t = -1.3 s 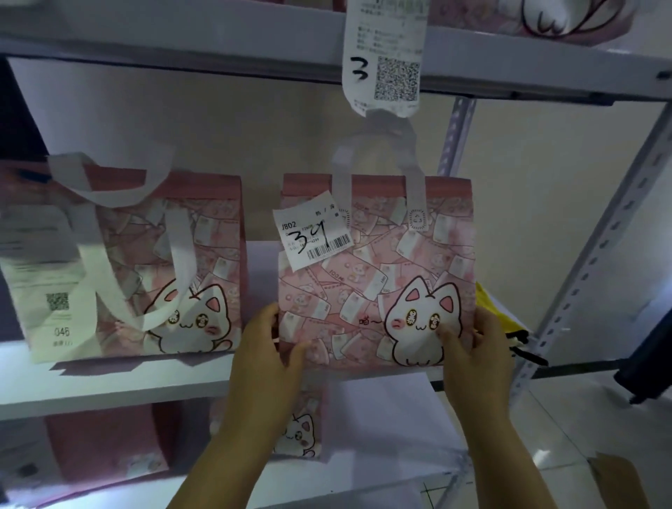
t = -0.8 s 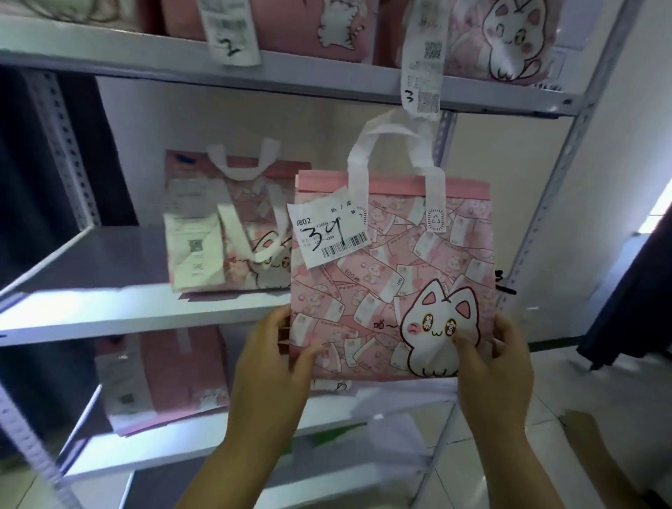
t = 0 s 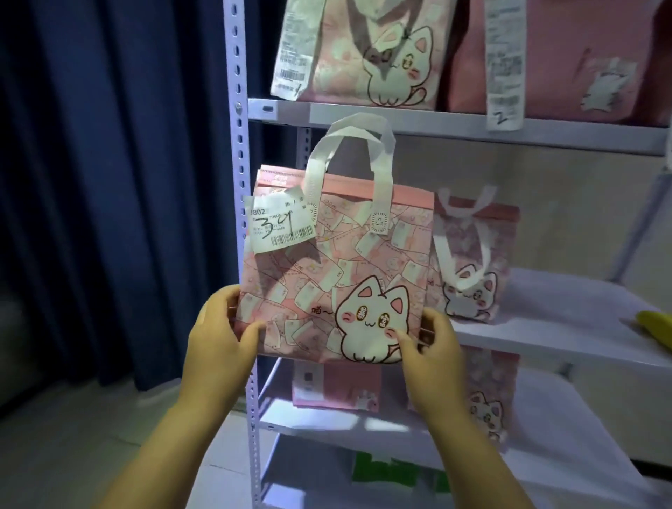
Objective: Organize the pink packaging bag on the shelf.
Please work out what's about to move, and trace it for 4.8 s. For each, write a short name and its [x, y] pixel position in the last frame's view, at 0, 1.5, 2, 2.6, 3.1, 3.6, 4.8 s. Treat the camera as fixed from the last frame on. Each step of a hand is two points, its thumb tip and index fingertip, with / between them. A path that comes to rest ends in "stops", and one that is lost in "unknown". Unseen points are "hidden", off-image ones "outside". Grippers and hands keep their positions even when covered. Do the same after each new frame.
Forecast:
pink cat-print bag labeled 39: [336, 268] [340, 248] [340, 245] [332, 242] stops
pink cat-print bag with receipt 046: [472, 262] [472, 262] [472, 262] [472, 262] [462, 251] [519, 261] [608, 280]
left hand: [263, 323]/[250, 291] [292, 270]/[281, 253] [295, 266]/[283, 243] [364, 281]/[364, 264] [420, 281]/[414, 261] [468, 285]/[473, 269] [504, 280]/[501, 266]
right hand: [394, 329]/[403, 313] [378, 278]/[387, 263] [385, 280]/[394, 267] [452, 295]/[455, 288] [509, 285]/[505, 285] [583, 292]/[581, 292] [604, 287]/[606, 277]

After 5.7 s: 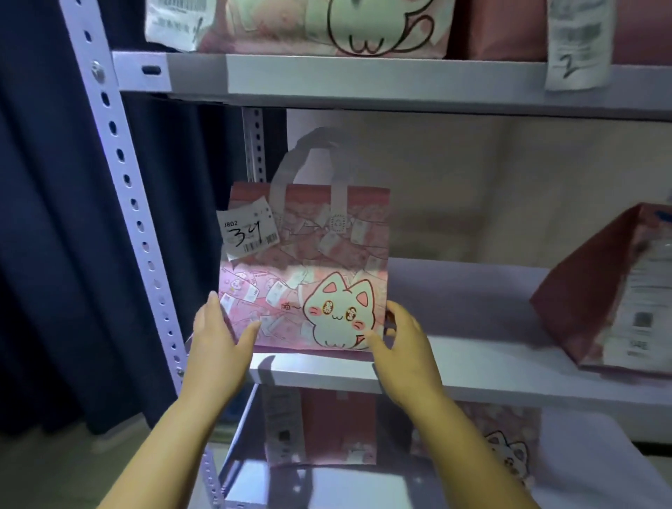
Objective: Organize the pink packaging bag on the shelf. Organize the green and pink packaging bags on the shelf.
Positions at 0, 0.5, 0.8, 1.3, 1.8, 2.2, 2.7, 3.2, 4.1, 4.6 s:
pink cat-print bag labeled 39: [304, 269] [410, 274] [452, 277] [498, 274] stops
green pizza bag labeled 14: hidden hidden hidden outside outside outside outside outside [388, 476] [395, 498]
left hand: [256, 321]/[214, 288] [364, 337]/[356, 309] [428, 350]/[412, 307] [454, 367]/[430, 326] [417, 476]/[413, 453] outside outside outside outside/[341, 497] outside
right hand: [367, 328]/[375, 300] [481, 343]/[493, 316] [540, 353]/[559, 319] [598, 363]/[615, 335] [562, 465]/[561, 456] outside outside outside outside/[425, 500] outside

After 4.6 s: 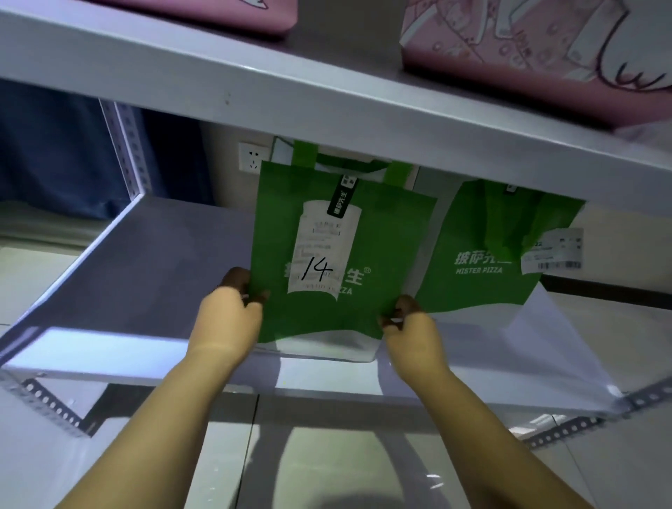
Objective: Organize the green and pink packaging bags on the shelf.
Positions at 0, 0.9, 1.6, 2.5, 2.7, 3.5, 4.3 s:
green pizza bag labeled 14: [334, 262] [343, 412] hidden hidden hidden hidden hidden
left hand: [256, 292]/[259, 284] [227, 507]/outside unknown
right hand: [386, 319]/[383, 308] [445, 490]/[436, 498] unknown

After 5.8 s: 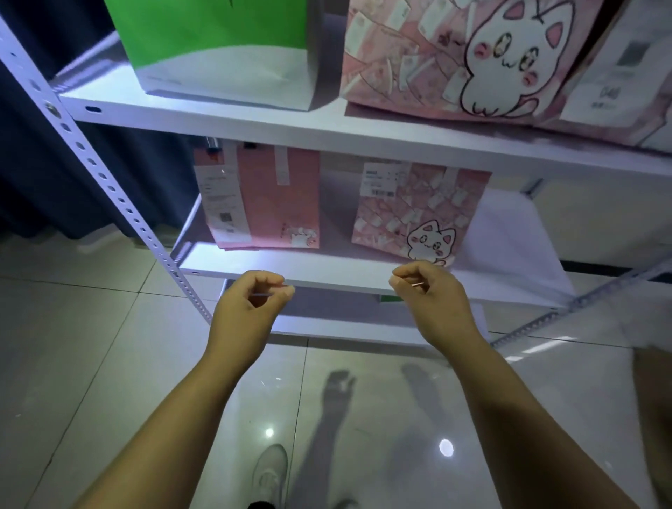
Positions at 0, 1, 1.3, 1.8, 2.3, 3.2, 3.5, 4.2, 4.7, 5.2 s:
pink cat-print bag labeled J8022: [417, 212] [417, 212] [417, 212] [417, 212] [417, 212] [398, 211] [400, 206] [377, 207] stops
plain pink bag with receipt 366: [259, 197] [259, 197] [259, 197] [259, 197] [259, 197] [259, 197] [259, 197] [259, 197] [262, 210] [256, 222]
left hand: [287, 287]/[284, 283] [309, 305]/[305, 300] [303, 294]/[301, 289] [335, 286]/[333, 283] [370, 257]/[349, 229] [351, 254]/[336, 241] [345, 258]/[334, 243] [247, 256]/[218, 237] [241, 253]/[224, 236] [233, 264]/[218, 248]
right hand: [393, 276]/[392, 278] [406, 299]/[404, 301] [392, 292]/[390, 293] [396, 283]/[393, 285] [432, 261]/[469, 247] [417, 272]/[432, 263] [423, 272]/[443, 260] [292, 273]/[312, 241] [291, 260]/[322, 235] [301, 274]/[307, 260]

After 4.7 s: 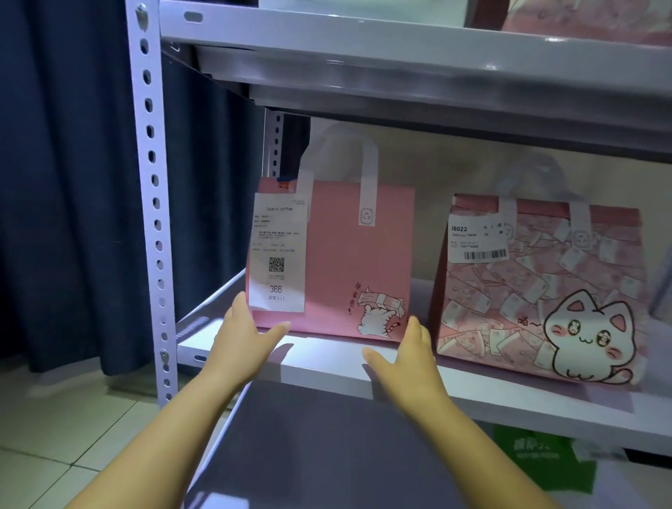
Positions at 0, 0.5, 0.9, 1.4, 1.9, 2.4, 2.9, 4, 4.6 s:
green pizza bag with side barcode label: [546, 460] [546, 460] [546, 460] [546, 460] [546, 460] outside outside hidden outside
plain pink bag with receipt 366: [331, 259] [410, 273] stops
left hand: [287, 324]/[265, 298] [276, 331]/[256, 303] [412, 444]/[410, 428] outside [511, 487]/[490, 454] outside outside unknown
right hand: [365, 346]/[412, 311] [393, 355]/[406, 326] [474, 443]/[476, 431] outside [578, 508]/[591, 485] outside outside unknown

